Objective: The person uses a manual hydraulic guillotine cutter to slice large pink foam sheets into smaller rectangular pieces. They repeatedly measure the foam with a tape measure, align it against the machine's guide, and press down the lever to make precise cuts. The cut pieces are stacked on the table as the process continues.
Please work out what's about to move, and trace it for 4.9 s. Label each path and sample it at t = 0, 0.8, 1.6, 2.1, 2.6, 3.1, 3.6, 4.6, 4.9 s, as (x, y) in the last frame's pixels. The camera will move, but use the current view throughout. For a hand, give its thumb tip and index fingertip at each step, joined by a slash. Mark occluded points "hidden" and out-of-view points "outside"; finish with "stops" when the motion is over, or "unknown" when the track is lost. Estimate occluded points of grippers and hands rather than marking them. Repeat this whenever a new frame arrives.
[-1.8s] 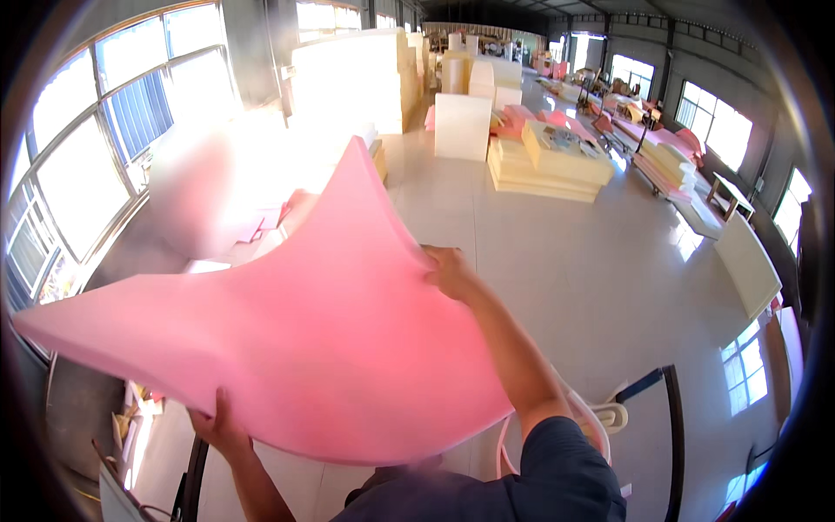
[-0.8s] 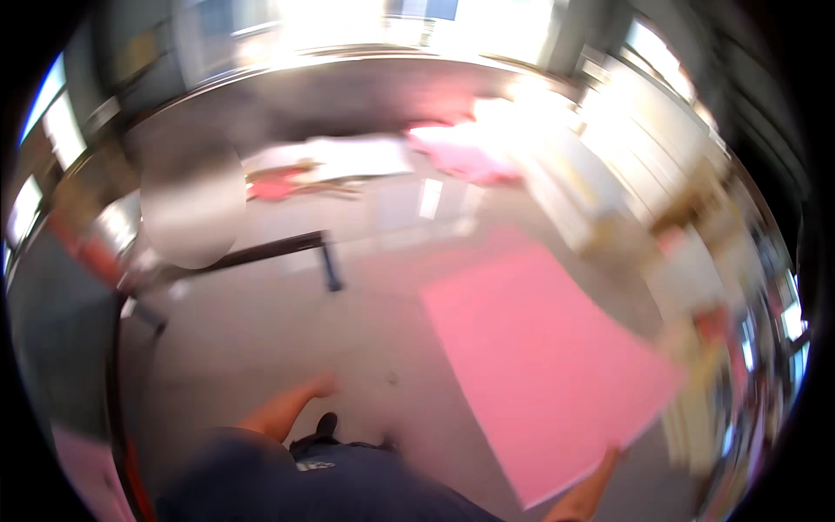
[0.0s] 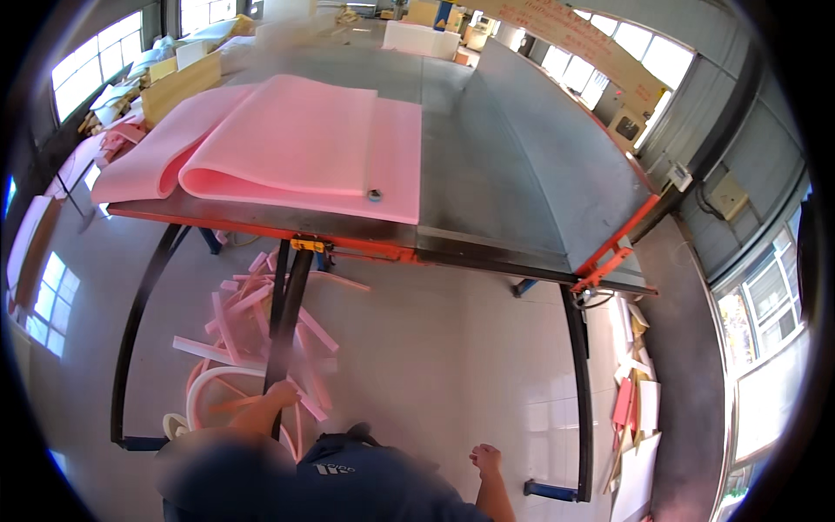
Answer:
large folded pink foam sheet: (307, 146) (307, 146) (307, 146) (338, 150) (377, 128) (457, 143) (400, 185) (386, 172) (406, 176)
small blue tape measure: (374, 196) (374, 196) (343, 211) (324, 221) (319, 82) hidden hidden (322, 260) (319, 268)
left hand: (303, 400)/(301, 396) (376, 237)/(367, 229) (384, 216)/(386, 211) (319, 211)/(319, 213) (329, 66)/(325, 70) (409, 152)/(407, 156) (347, 205)/(342, 207) (321, 252)/(316, 251) (316, 254)/(317, 258)
right hand: (479, 453)/(481, 451) (477, 318)/(475, 319) (429, 242)/(434, 246) (415, 209)/(421, 220) (470, 91)/(468, 88) (575, 195)/(577, 194) (470, 215)/(463, 221) (371, 209)/(383, 201) (463, 248)/(475, 244)

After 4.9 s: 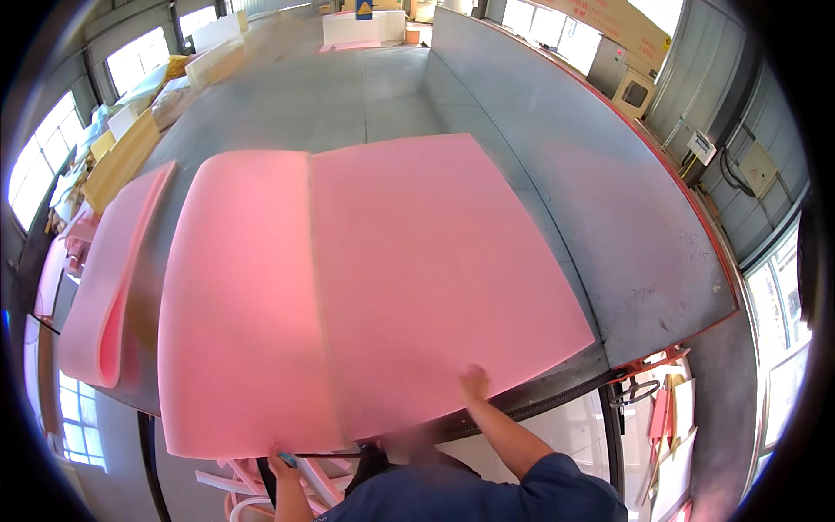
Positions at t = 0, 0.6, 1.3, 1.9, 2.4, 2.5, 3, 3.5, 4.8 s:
large folded pink foam sheet: (352, 294) (351, 290) (388, 241) (407, 245) (411, 264) (404, 272) (415, 280) (410, 278) (400, 266)
small blue tape measure: (287, 459) (251, 449) (229, 399) (223, 349) (247, 374) (230, 372) (240, 383) (236, 384) (242, 387)
left hand: (277, 443)/(279, 440) (232, 422)/(241, 420) (212, 365)/(215, 359) (217, 312)/(213, 307) (240, 342)/(237, 340) (223, 342)/(223, 339) (239, 357)/(244, 357) (229, 351)/(231, 349) (231, 357)/(235, 358)
right hand: (457, 376)/(472, 364) (530, 340)/(527, 341) (567, 308)/(567, 304) (542, 331)/(541, 332) (531, 341)/(533, 345) (530, 343)/(533, 346) (529, 355)/(531, 359) stops

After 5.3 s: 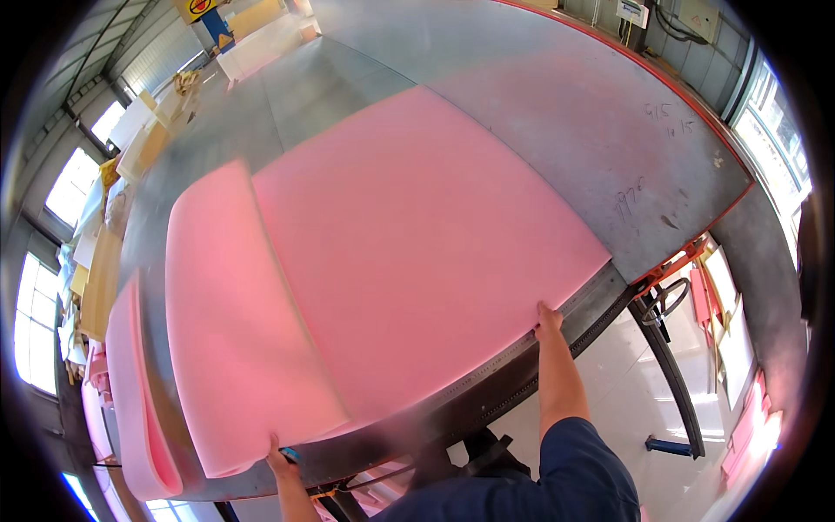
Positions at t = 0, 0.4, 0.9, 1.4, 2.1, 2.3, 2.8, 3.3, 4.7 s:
large folded pink foam sheet: (359, 274) (360, 273) (369, 281) (373, 279) (376, 273) (377, 284) (358, 314) (346, 331) (321, 280)
small blue tape measure: (288, 455) (298, 452) (284, 458) (279, 450) (272, 453) (281, 452) (303, 451) (310, 459) (293, 456)
left hand: (269, 434)/(269, 429) (278, 433)/(277, 429) (265, 437)/(268, 432) (262, 427)/(268, 423) (253, 431)/(259, 429) (262, 429)/(268, 428) (281, 428)/(286, 427) (289, 435)/(290, 436) (269, 434)/(281, 433)
right hand: (540, 301)/(542, 303) (543, 300)/(547, 303) (545, 300)/(549, 300) (545, 301)/(548, 301) (535, 301)/(553, 308) (541, 305)/(557, 313) (486, 346)/(492, 318) (479, 343)/(484, 316) (444, 374)/(448, 344)

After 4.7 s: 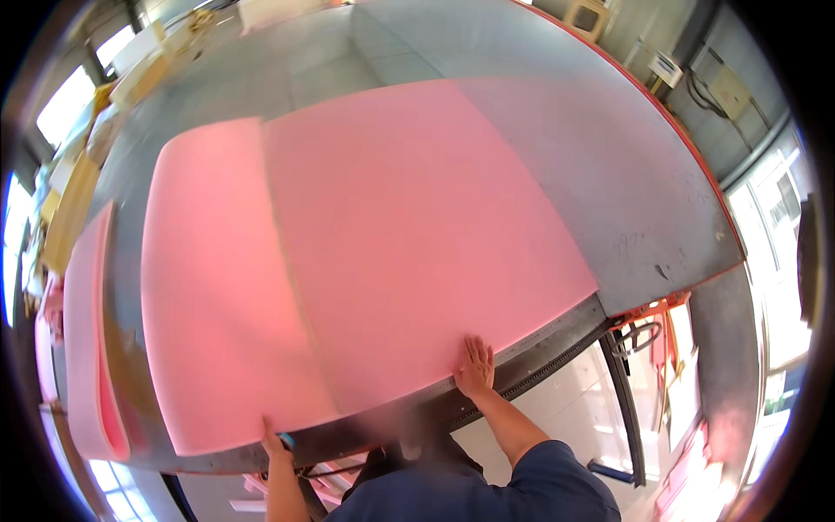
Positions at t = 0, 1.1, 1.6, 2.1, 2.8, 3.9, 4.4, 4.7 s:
large folded pink foam sheet: (352, 261) (378, 247) (279, 257) (268, 271) (281, 250) (363, 233) (393, 238) (416, 241)
small blue tape measure: (286, 441) (282, 442) (274, 428) (267, 427) (260, 419) (293, 395) hidden hidden
sliding metal cutter table: (398, 415) (398, 415) (301, 227) (293, 242) (302, 224) (366, 225) (389, 237) (409, 246)
left hand: (263, 416)/(271, 415) (271, 417)/(269, 420) (251, 414)/(241, 419) (243, 412)/(234, 416) (235, 403)/(227, 409) (271, 375)/(261, 384) (282, 366)/(269, 376) (291, 363)/(271, 367)
right hand: (459, 367)/(466, 340) (445, 371)/(457, 347) (418, 363)/(429, 336) (412, 360)/(425, 335) (409, 354)/(425, 328) (453, 322)/(466, 300) (465, 315)/(478, 294) (473, 310)/(484, 290)

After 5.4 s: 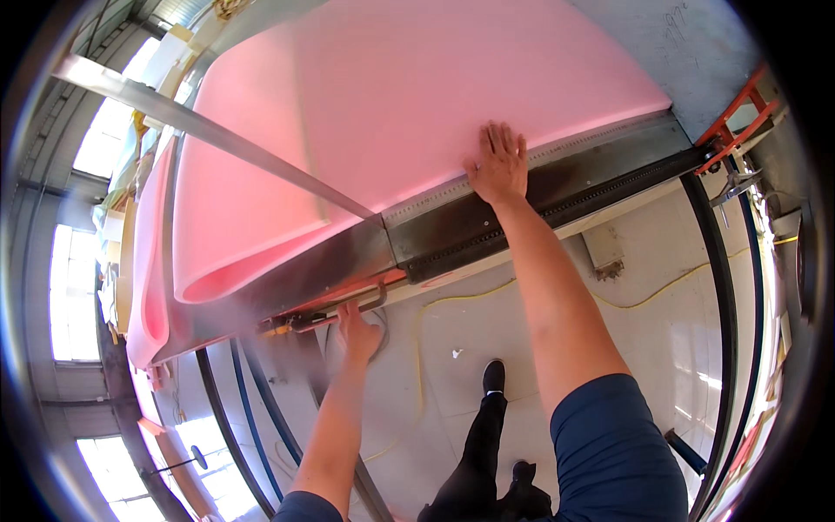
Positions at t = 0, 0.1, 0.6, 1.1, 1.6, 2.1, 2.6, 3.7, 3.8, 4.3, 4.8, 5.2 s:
large folded pink foam sheet: (378, 111) (373, 109) (367, 112) (343, 111) (336, 118) (331, 121) (321, 131) (246, 198) stops
cut pink foam piece: hidden hidden hidden hidden hidden hidden hidden (450, 62) (454, 65) outside hidden hidden
sliding metal cutter table: (391, 130) (387, 128) (377, 116) (348, 103) (339, 99) (331, 101) (325, 107) (343, 69) (344, 70) (317, 98) stops
left hand: (374, 325)/(357, 303) (372, 328)/(358, 309) (375, 335)/(366, 322) (386, 340)/(375, 327) (390, 353)/(375, 335) (396, 364)/(381, 345) (402, 364)/(388, 342) (401, 373)/(386, 348) (395, 376)/(381, 353) (362, 342)/(346, 325) (351, 140)/(320, 111) unknown
right hand: (470, 158)/(487, 127) (473, 158)/(490, 127) (479, 169)/(491, 136) (485, 175)/(497, 141) (484, 181)/(496, 146) (484, 184)/(495, 149) (489, 188)/(498, 153) (539, 195)/(554, 192) (547, 192)/(544, 203) outside unknown

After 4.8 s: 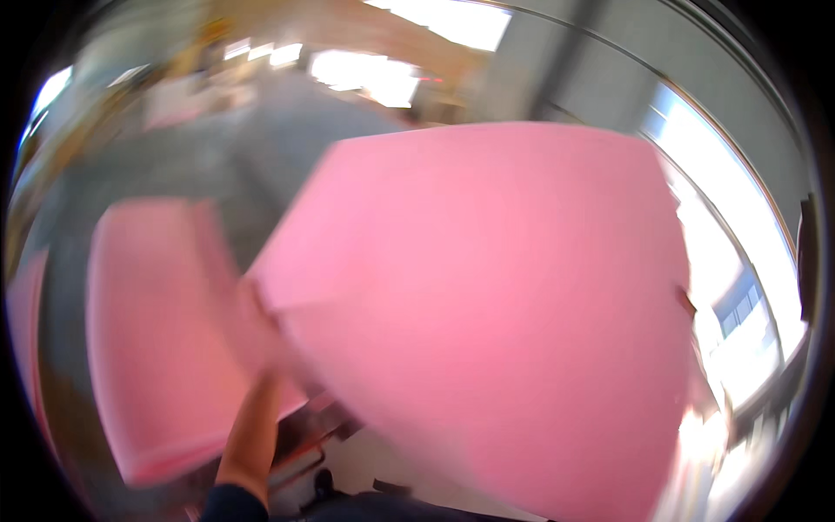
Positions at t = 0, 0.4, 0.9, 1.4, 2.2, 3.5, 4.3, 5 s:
large folded pink foam sheet: (163, 339) (163, 339) (163, 339) (163, 339) (163, 339) (163, 339) (163, 339) (87, 311)
cut pink foam piece: (489, 307) (569, 493) outside outside outside hidden hidden hidden
left hand: (288, 324)/(267, 303) (397, 274)/(402, 264) (642, 436)/(646, 428) (672, 466)/(680, 461) outside outside (191, 494)/(163, 466) unknown
right hand: (627, 296)/(609, 285) (614, 490)/(604, 483) outside unknown

